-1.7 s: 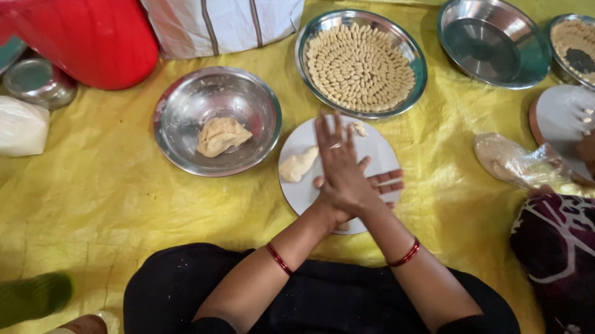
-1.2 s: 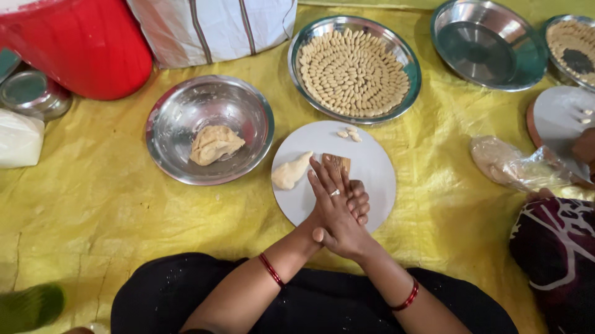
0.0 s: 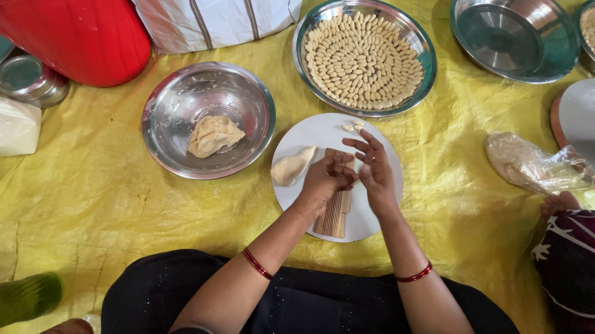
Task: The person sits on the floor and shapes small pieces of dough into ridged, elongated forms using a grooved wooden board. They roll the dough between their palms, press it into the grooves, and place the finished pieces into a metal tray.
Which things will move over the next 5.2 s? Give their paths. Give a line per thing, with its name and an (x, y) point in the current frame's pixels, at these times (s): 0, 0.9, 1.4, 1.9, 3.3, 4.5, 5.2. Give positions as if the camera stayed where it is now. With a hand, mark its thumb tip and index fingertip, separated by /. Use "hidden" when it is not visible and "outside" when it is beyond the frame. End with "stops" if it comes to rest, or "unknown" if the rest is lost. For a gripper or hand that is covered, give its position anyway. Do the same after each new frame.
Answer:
grooved wooden board: (335, 193) (335, 193) (325, 191) (325, 189) (329, 190) (332, 191) (332, 214)
large elongated dough lump: (291, 167) (291, 167) (291, 167) (291, 167) (291, 167) (291, 167) (305, 159)
small oval dough piece: (359, 180) (339, 175) (340, 171) (339, 164) (345, 154) (347, 140) (347, 140)
left hand: (354, 176)/(351, 159) (329, 194)/(326, 186) (329, 184)/(320, 163) (325, 188)/(319, 162) (324, 191)/(317, 162) (324, 191)/(317, 162) (301, 166)/(298, 158)
right hand: (361, 169)/(360, 135) (339, 178)/(340, 172) (336, 176)/(345, 154) (337, 169)/(348, 150) (351, 151)/(350, 141) (357, 152)/(348, 143) (332, 234)/(349, 192)

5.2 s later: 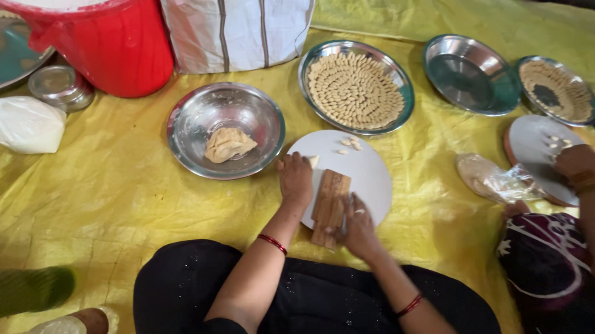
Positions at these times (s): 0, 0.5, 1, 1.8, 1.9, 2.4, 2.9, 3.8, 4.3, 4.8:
large elongated dough lump: (307, 163) (306, 165) (366, 207) (379, 211) (377, 215) (378, 210) (354, 203) (316, 158) (299, 201) (309, 182)
left hand: (303, 170)/(300, 163) (306, 164)/(306, 167) (372, 224)/(368, 220) (378, 241)/(366, 221) (377, 236)/(362, 232) (379, 230)/(363, 225) (341, 204)/(338, 197) (285, 143)/(308, 124) (279, 146)/(289, 126) (286, 159)/(300, 136)
right hand: (328, 229)/(343, 192) (332, 214)/(338, 192) (382, 175)/(371, 180) (433, 169)/(416, 198) (425, 170)/(409, 200) (425, 172)/(403, 178) (412, 172)/(389, 200) (311, 125)/(342, 107) (305, 152)/(301, 138) (294, 159)/(308, 131)

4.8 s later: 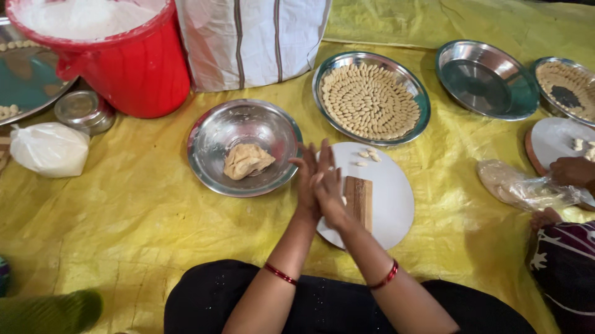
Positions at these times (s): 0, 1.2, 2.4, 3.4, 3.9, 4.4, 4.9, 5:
large elongated dough lump: (333, 193) (337, 207) (322, 190) (326, 201) (324, 204) stops
left hand: (308, 172)/(320, 148) (315, 164)/(325, 145) (347, 195)/(346, 167) (348, 183)/(345, 196) (346, 182)/(343, 178) stops
right hand: (319, 171)/(330, 143) (338, 136)/(332, 128) (357, 202)/(357, 186) (382, 189)/(377, 188) (371, 191)/(381, 193) (360, 196)/(363, 186) (344, 211)/(344, 192) (343, 209)/(346, 188)

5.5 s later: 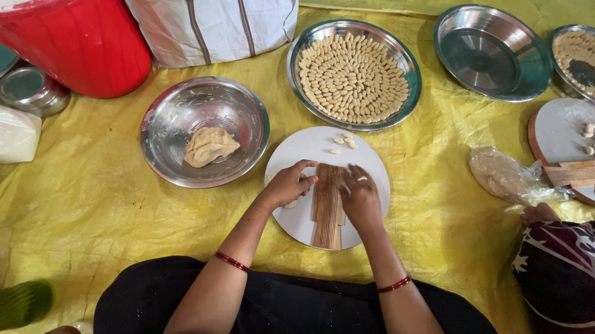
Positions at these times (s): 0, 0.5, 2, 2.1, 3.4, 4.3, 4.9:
large elongated dough lump: (291, 200) (282, 185) (291, 202) (290, 202) (279, 184) stops
left hand: (316, 181)/(315, 166) (317, 193)/(316, 180) (317, 185)/(316, 161) (316, 186)/(315, 158) (322, 194)/(314, 201) (316, 187)/(314, 154) (314, 189)/(312, 196)
right hand: (337, 187)/(341, 171) (316, 195)/(315, 184) (347, 185)/(348, 176) (333, 192)/(333, 179) (330, 197)/(322, 197) (326, 194)/(326, 179) (323, 191)/(324, 184)

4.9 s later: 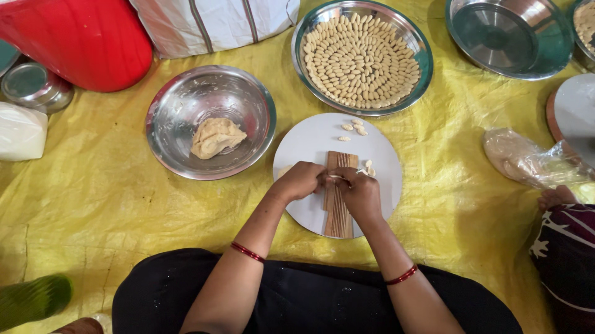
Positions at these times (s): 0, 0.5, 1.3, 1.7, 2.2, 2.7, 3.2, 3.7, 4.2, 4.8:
large elongated dough lump: (287, 174) (288, 173) (302, 191) stops
small dough bit: hidden hidden hidden hidden (330, 177) (361, 170) (389, 164) (384, 165) (377, 165) (377, 165)
left hand: (325, 176)/(323, 184) (329, 183)/(324, 188) (329, 171)/(333, 172) (330, 182)/(336, 155) (328, 178)/(319, 179) (326, 184)/(322, 186) (326, 168)/(326, 176) (326, 173)/(326, 150) (321, 176)/(327, 162) (321, 179)/(316, 183)
right hand: (335, 178)/(335, 171) (333, 186)/(335, 187) (385, 161)/(383, 164) (326, 188)/(326, 177) (337, 177)/(339, 170) (326, 186)/(331, 185) (400, 165)/(393, 164) (363, 166)/(368, 164) (331, 178)/(330, 173) (329, 181)/(325, 170)

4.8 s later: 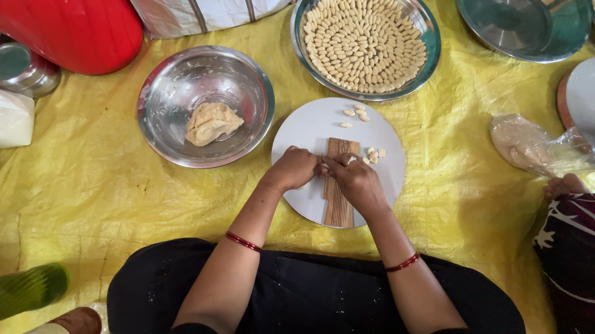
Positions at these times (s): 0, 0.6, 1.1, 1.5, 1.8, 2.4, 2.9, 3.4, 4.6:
small dough bit: hidden hidden hidden hidden (328, 164) (361, 161) (387, 160) stops
left hand: (323, 167)/(317, 171) (321, 163)/(318, 172) (326, 158)/(325, 148) (323, 173)/(328, 137) (329, 170)/(323, 166) (325, 173)/(324, 179) (326, 158)/(327, 165) (321, 164)/(315, 127) (311, 169)/(331, 135)
right hand: (331, 169)/(327, 158) (387, 152)/(376, 150) (387, 150)/(394, 150) (323, 178)/(321, 166) (335, 167)/(332, 159) (335, 179)/(331, 179) (396, 154)/(395, 157) (338, 171)/(339, 156) (340, 168)/(338, 170)

